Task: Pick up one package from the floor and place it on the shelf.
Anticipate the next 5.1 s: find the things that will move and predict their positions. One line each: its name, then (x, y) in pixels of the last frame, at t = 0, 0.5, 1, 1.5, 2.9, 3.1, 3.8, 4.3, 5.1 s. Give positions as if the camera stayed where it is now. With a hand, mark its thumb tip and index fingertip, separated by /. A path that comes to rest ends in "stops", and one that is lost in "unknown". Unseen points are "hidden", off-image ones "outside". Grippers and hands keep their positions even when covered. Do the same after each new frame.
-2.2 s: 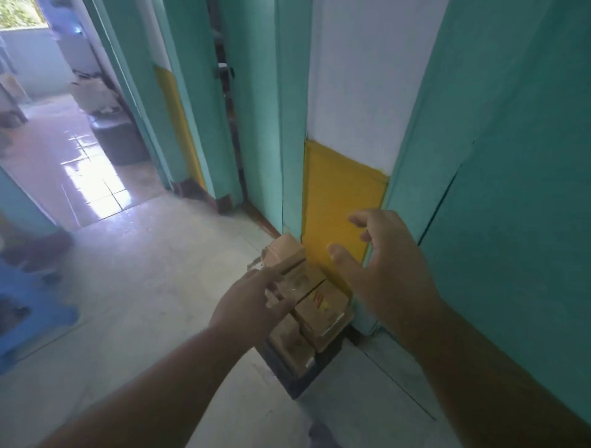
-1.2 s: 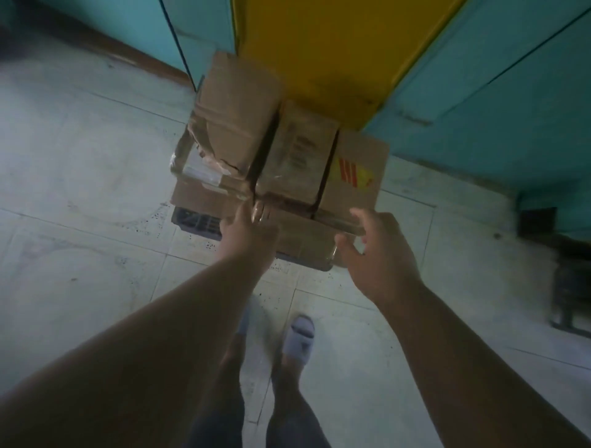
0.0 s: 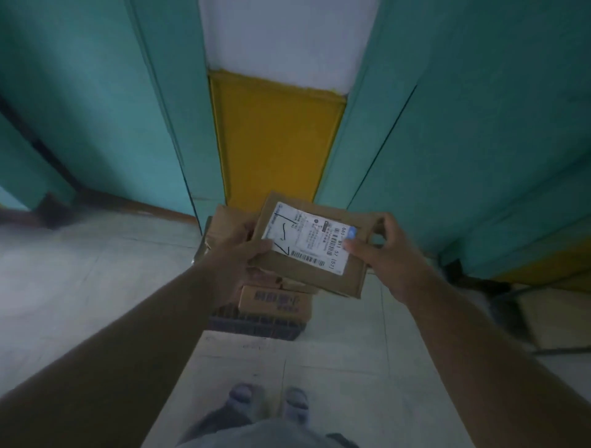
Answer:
cardboard box with blue-cornered label: (311, 244) (457, 278) outside outside outside outside outside outside outside
left hand: (274, 244)/(275, 223) (443, 297)/(422, 253) outside outside outside outside outside outside outside
right hand: (343, 242)/(357, 227) (560, 328)/(567, 307) outside outside outside outside outside outside outside

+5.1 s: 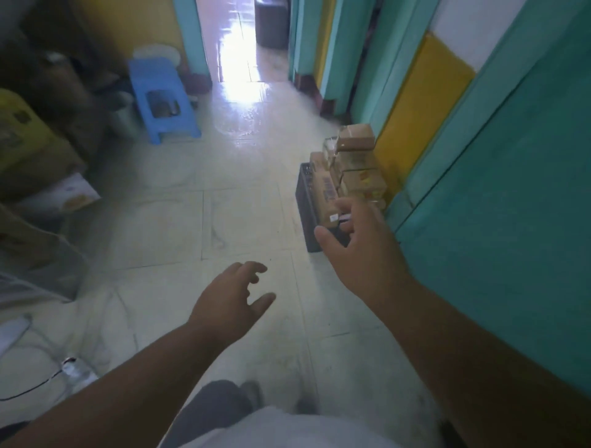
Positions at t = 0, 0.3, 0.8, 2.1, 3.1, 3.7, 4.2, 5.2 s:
cardboard box with QR code label: (356, 138) (356, 138) (356, 138) (355, 106) (367, 95) (354, 190) outside hidden
left hand: (275, 293)/(266, 266) (282, 178)/(279, 164) (344, 110)/(346, 104) (343, 101)/(338, 112) (345, 90)/(359, 98) (326, 184)/(352, 187) outside unknown
right hand: (316, 223)/(334, 199) (319, 132)/(334, 122) (380, 83)/(395, 79) (371, 94)/(369, 107) (373, 76)/(392, 84) (360, 165)/(395, 195) outside unknown

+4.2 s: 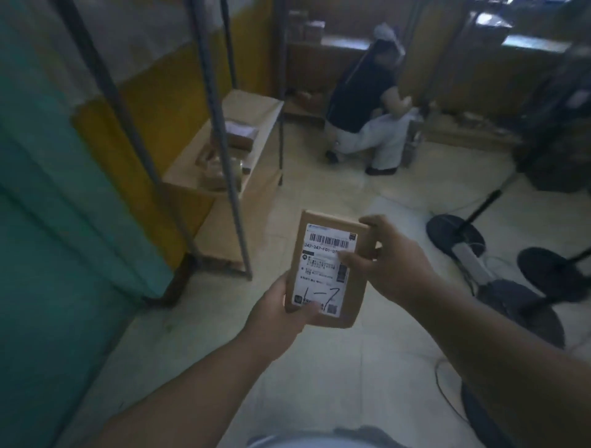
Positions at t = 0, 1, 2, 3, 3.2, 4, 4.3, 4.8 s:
cardboard box with QR code label: (328, 269) (318, 94) (250, 99) (248, 110) stops
left hand: (317, 301)/(310, 275) (319, 106)/(306, 106) (264, 107)/(262, 108) (294, 122)/(288, 128) (328, 150)/(324, 157) (367, 310)/(385, 350) outside outside
right hand: (339, 252)/(355, 224) (324, 81)/(325, 70) (246, 93)/(231, 86) (284, 97)/(268, 97) (320, 112)/(304, 115) (369, 303)/(350, 336) outside unknown

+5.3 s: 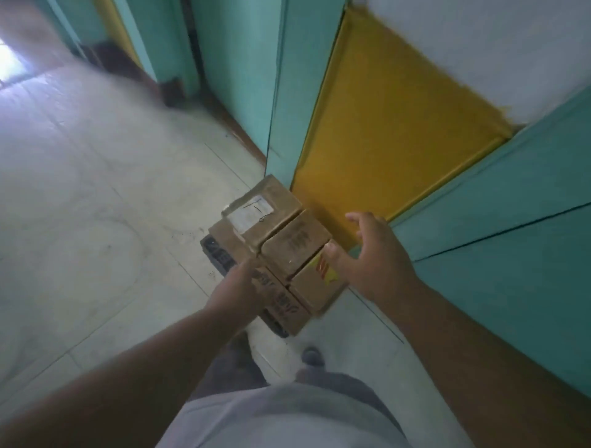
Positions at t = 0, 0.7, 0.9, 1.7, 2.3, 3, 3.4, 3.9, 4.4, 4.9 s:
cardboard box with red and yellow sticker: (319, 280) (322, 274) (323, 277) (346, 299) (367, 365) hidden hidden hidden hidden hidden
left hand: (276, 287)/(267, 268) (301, 285)/(294, 289) (304, 291)/(294, 287) (308, 269)/(311, 267) (313, 303)/(317, 361) outside unknown
right hand: (327, 242)/(346, 210) (331, 260)/(352, 245) (337, 262)/(347, 261) (395, 280)/(418, 291) (427, 390)/(455, 356) unknown

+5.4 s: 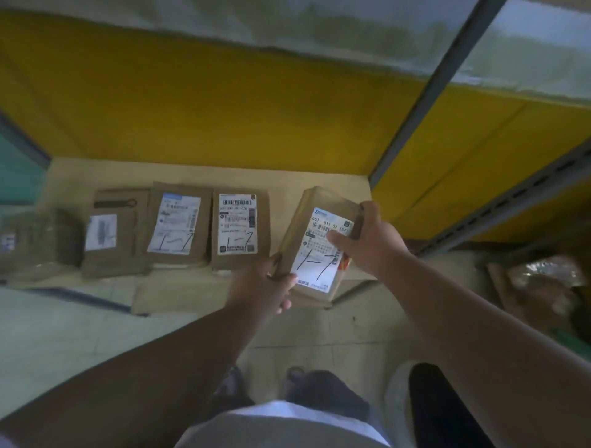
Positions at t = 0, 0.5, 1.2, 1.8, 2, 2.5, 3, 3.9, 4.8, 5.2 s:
cardboard box with red and yellow sticker: (319, 247) (310, 229) (294, 226) stops
left hand: (293, 275)/(292, 256) (294, 261)/(275, 255) (277, 292)/(258, 273) outside outside unknown
right hand: (330, 233)/(356, 214) (314, 215)/(327, 194) (282, 260)/(284, 219) outside outside unknown

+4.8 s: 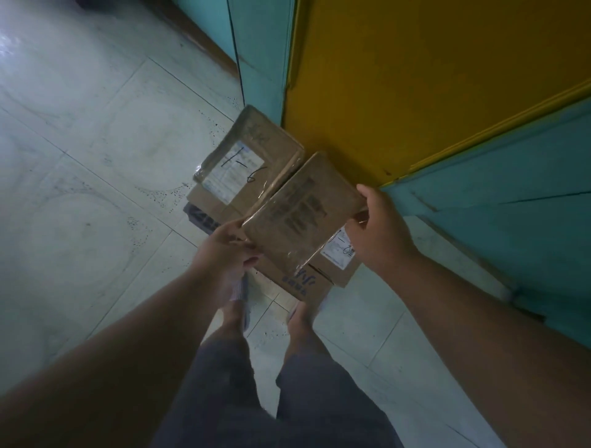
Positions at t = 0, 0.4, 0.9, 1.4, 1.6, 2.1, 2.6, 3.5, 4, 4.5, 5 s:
cardboard box wrapped in clear tape: (303, 214) (305, 233) (381, 431) outside outside outside outside hidden hidden hidden hidden
left hand: (257, 256)/(254, 226) (211, 278)/(215, 236) outside/(286, 388) outside outside outside outside unknown
right hand: (350, 216)/(360, 183) (366, 280)/(413, 211) outside unknown

